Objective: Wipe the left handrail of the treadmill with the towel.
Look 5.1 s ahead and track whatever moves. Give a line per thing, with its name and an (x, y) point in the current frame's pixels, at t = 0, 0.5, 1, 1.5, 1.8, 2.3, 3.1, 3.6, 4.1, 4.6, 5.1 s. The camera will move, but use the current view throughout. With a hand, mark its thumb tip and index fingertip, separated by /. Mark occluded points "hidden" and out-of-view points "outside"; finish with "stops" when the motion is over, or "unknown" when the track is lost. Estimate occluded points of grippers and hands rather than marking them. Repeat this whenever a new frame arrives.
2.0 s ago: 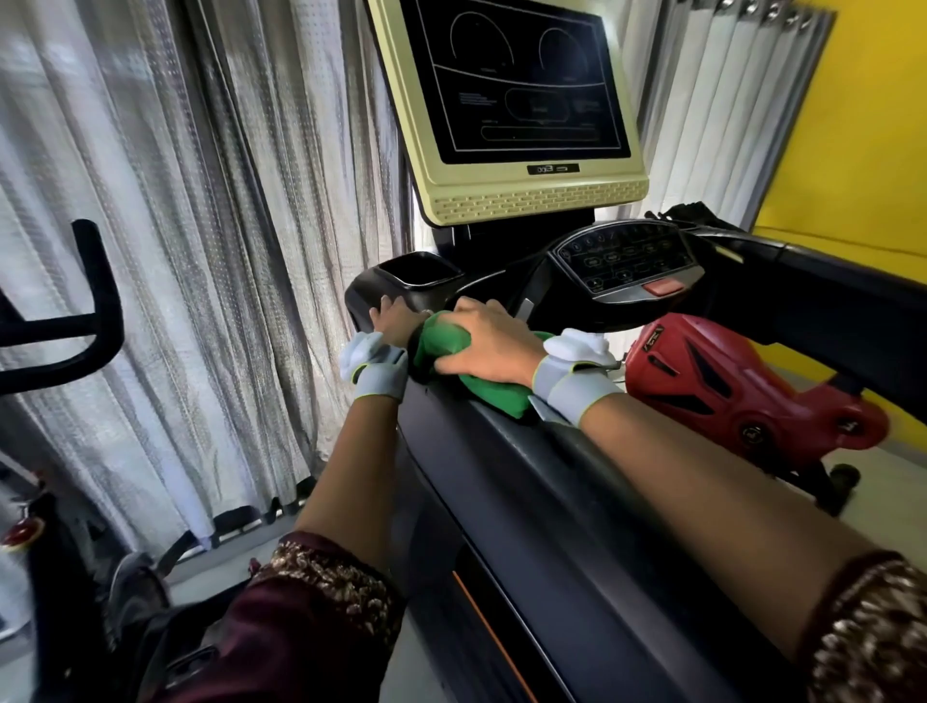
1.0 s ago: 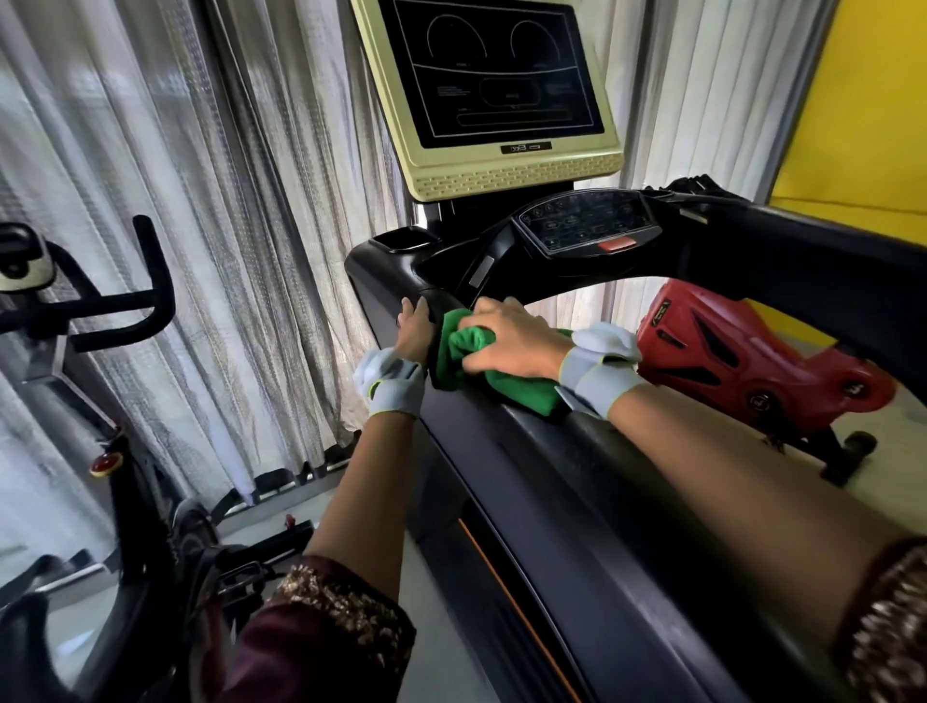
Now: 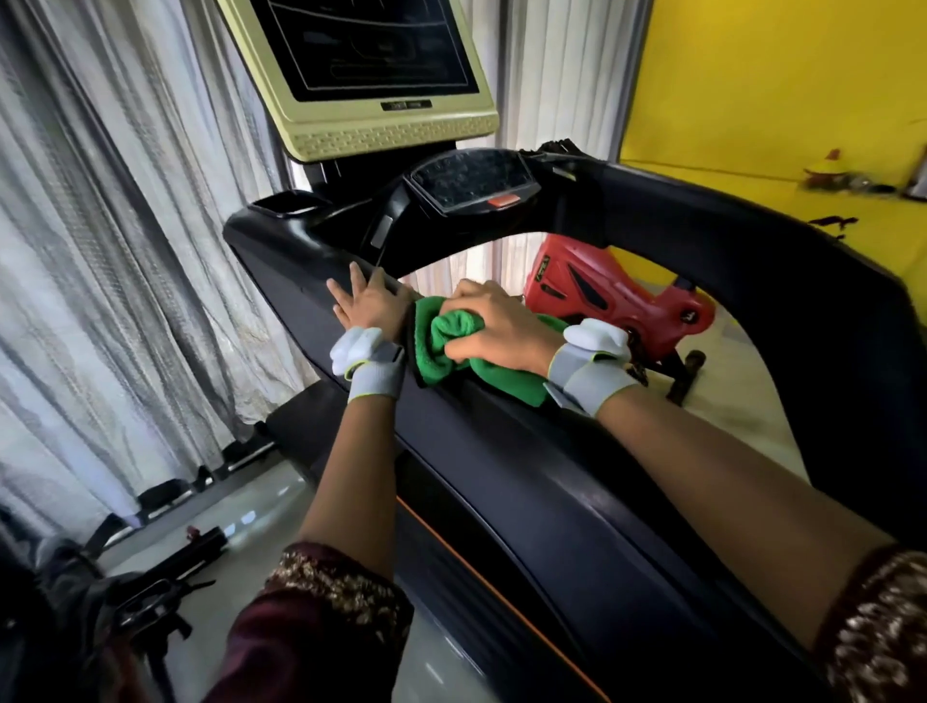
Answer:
green towel: (471, 352) (501, 362) (549, 394) (602, 430) (653, 471) (682, 497) (722, 531) (752, 570) (815, 617) (839, 655) (685, 514)
left hand: (401, 284)/(388, 276) (411, 291)/(399, 286) (450, 313)/(416, 294) (496, 339)/(445, 316) (527, 357)/(471, 331) (563, 390)/(499, 359) (567, 401)/(507, 372) (597, 421)/(531, 392) (646, 473)/(572, 440) (666, 498)/(595, 456) (595, 482)/(574, 456)
right hand: (447, 352)/(437, 328) (477, 368)/(471, 347) (527, 400)/(503, 360) (587, 439)/(553, 393) (626, 479)/(596, 427) (641, 509)/(620, 452) (694, 557)/(656, 493) (717, 591)/(692, 528) (779, 650)/(738, 569) (814, 688)/(769, 604) (657, 515)/(637, 451)

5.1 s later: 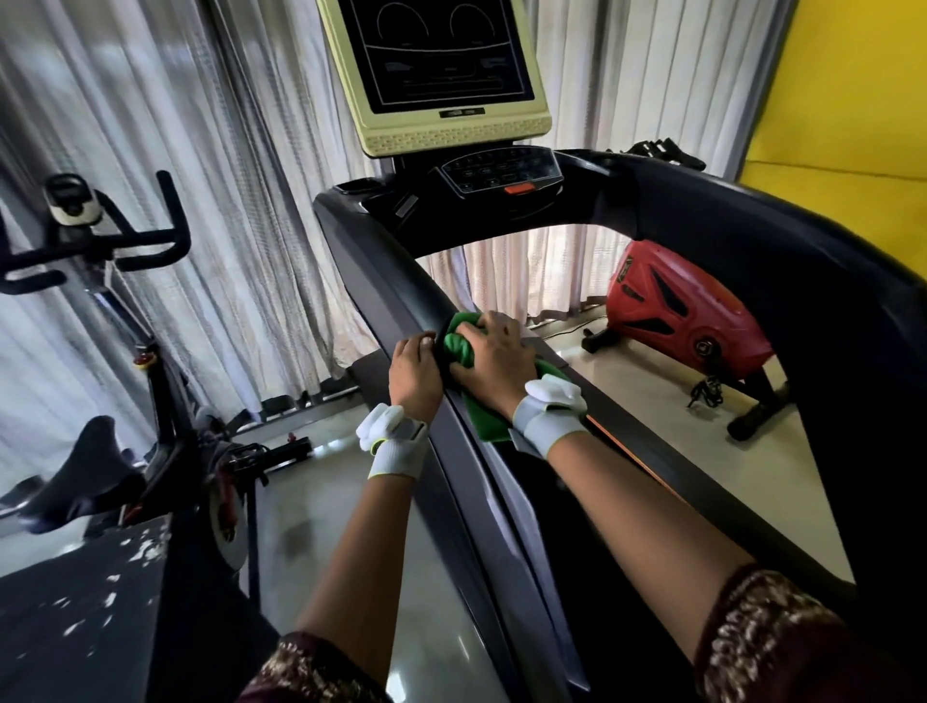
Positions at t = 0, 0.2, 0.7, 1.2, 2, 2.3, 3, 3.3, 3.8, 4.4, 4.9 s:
green towel: (481, 377) (462, 340) (438, 315) (503, 415) (455, 347) (436, 323) (457, 350) (474, 378) (493, 411) (545, 493) (788, 554)
left hand: (420, 341)/(426, 333) (395, 319)/(406, 324) (407, 314)/(392, 307) (411, 330)/(417, 332) (374, 329)/(391, 339) (355, 310)/(377, 322) (397, 307)/(416, 328) (418, 320)/(421, 333) (437, 338)/(434, 349) (475, 383)/(467, 375) (679, 429)/(673, 441)
right hand: (451, 365)/(460, 333) (423, 329)/(434, 301) (409, 304)/(419, 277) (465, 407)/(473, 371) (412, 360)/(413, 356) (387, 329)/(396, 336) (402, 370)/(393, 350) (418, 406)/(417, 392) (437, 430)/(442, 418) (511, 479)/(525, 439) (769, 468)/(780, 471)

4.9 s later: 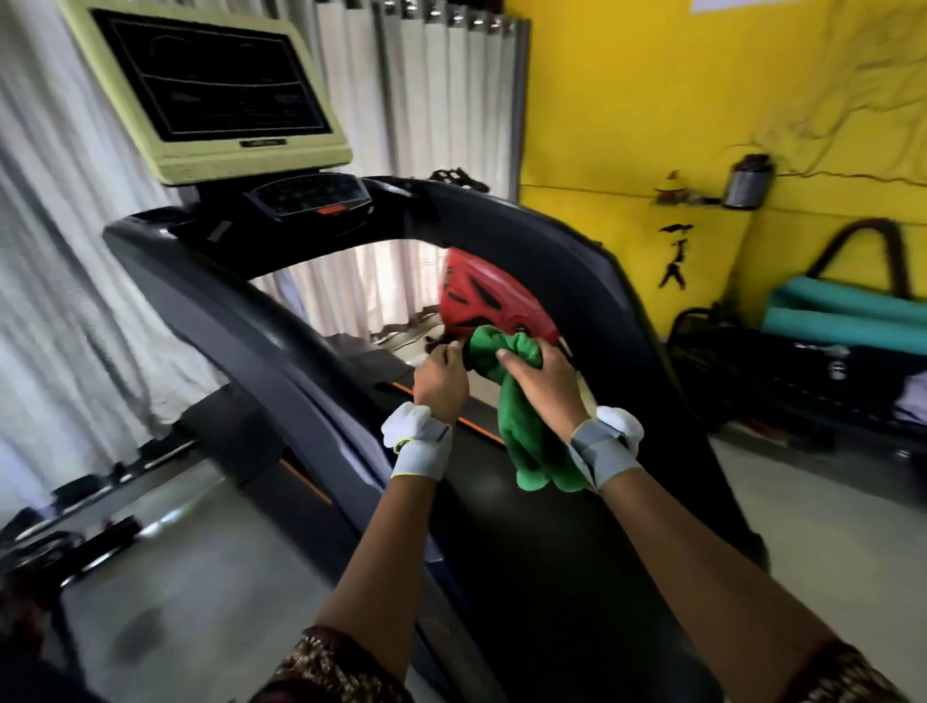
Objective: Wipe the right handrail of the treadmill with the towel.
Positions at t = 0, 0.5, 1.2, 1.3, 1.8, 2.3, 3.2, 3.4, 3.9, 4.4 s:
green towel: (524, 403) (832, 554) outside outside outside outside outside outside outside (818, 245)
left hand: (454, 346)/(458, 360) (711, 420)/(726, 439) outside outside outside outside outside outside (890, 242)/(898, 246) (788, 238)/(788, 238)
right hand: (503, 354)/(514, 358) (822, 457)/(819, 463) outside outside outside outside outside outside (924, 232)/(915, 239) (805, 225)/(799, 231)

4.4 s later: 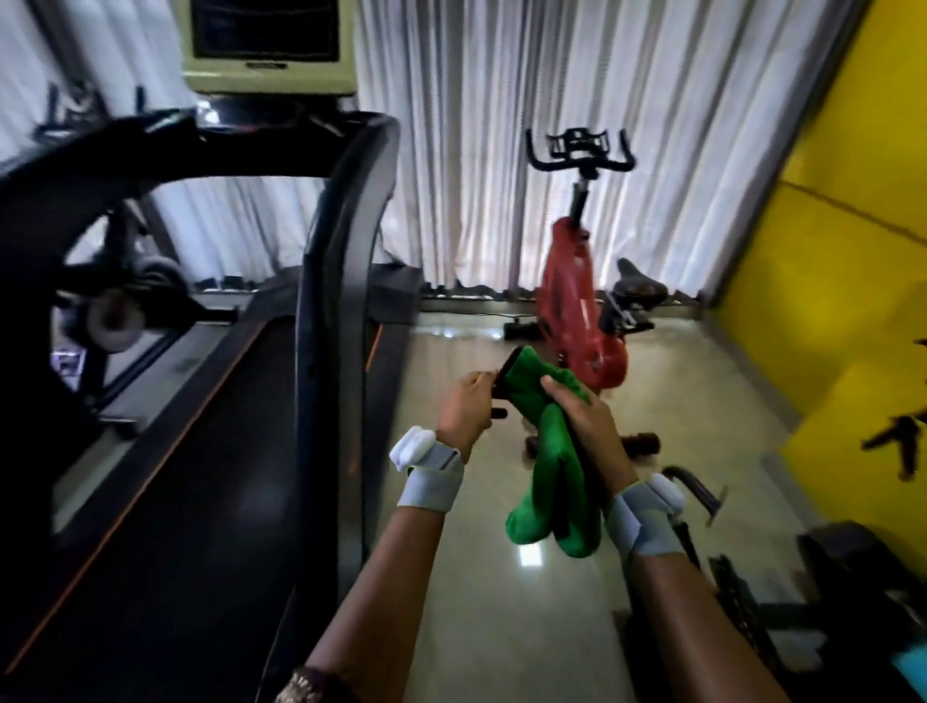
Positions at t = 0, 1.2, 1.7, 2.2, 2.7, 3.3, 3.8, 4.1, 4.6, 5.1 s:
green towel: (550, 446) (353, 227) (323, 231) (320, 245) (320, 258) (327, 276) (323, 282) (325, 268) (336, 263) (341, 253)
left hand: (494, 380)/(509, 384) (304, 236)/(310, 240) (304, 260)/(307, 261) (307, 265)/(311, 271) (297, 260)/(308, 259) (308, 241)/(319, 266) (290, 235)/(324, 263) (289, 237)/(322, 260) (292, 225)/(325, 262) (293, 219)/(317, 261)
right hand: (537, 377)/(536, 385) (337, 199)/(342, 206) (306, 237)/(314, 229) (309, 249)/(315, 238) (310, 262)/(317, 247) (315, 289)/(311, 268) (312, 296)/(310, 277) (315, 280)/(309, 263) (325, 260)/(336, 254) (339, 232)/(352, 242)

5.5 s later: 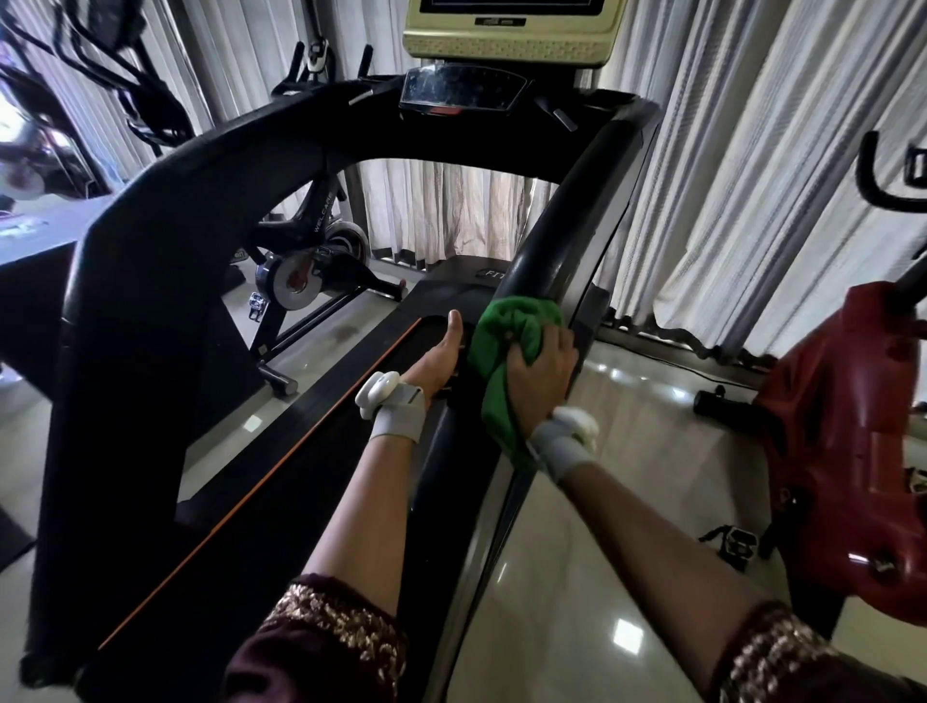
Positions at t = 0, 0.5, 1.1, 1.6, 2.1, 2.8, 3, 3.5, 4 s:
green towel: (513, 362) (519, 296) (514, 316) (536, 273) (543, 259) (556, 260) (562, 249) (571, 239) (559, 254)
left hand: (458, 298)/(482, 353) (466, 292)/(486, 329) (460, 277)/(486, 313) (481, 245)/(500, 270) (498, 240)/(505, 260) (507, 236)/(523, 244) (514, 240)/(519, 246) stops
right hand: (513, 336)/(534, 326) (505, 281)/(514, 267) (487, 307)/(501, 296) (526, 245)/(537, 244) (518, 267)/(532, 237) (542, 262)/(565, 241) (555, 242)/(574, 221) (560, 237)/(583, 219) (550, 254)/(573, 232)

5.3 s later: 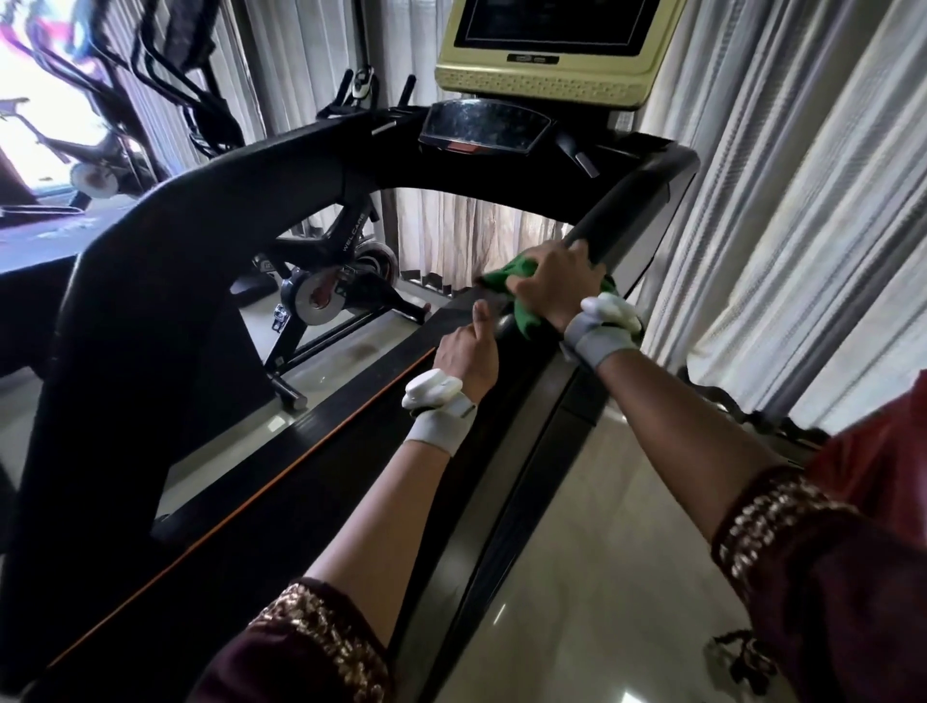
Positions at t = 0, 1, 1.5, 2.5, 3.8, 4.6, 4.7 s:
green towel: (533, 287) (569, 285) (578, 269) (568, 255) (620, 245) (608, 228) (620, 214)
left hand: (475, 315)/(482, 329) (521, 293)/(520, 300) (520, 289)/(517, 297) (535, 283)/(528, 284) (557, 254)/(548, 263) stops
right hand: (519, 277)/(526, 266) (555, 284)/(562, 274) (574, 260)/(579, 256) (550, 240)/(554, 241) (629, 244)/(613, 240) (609, 213)/(602, 205) (628, 195)/(619, 193)

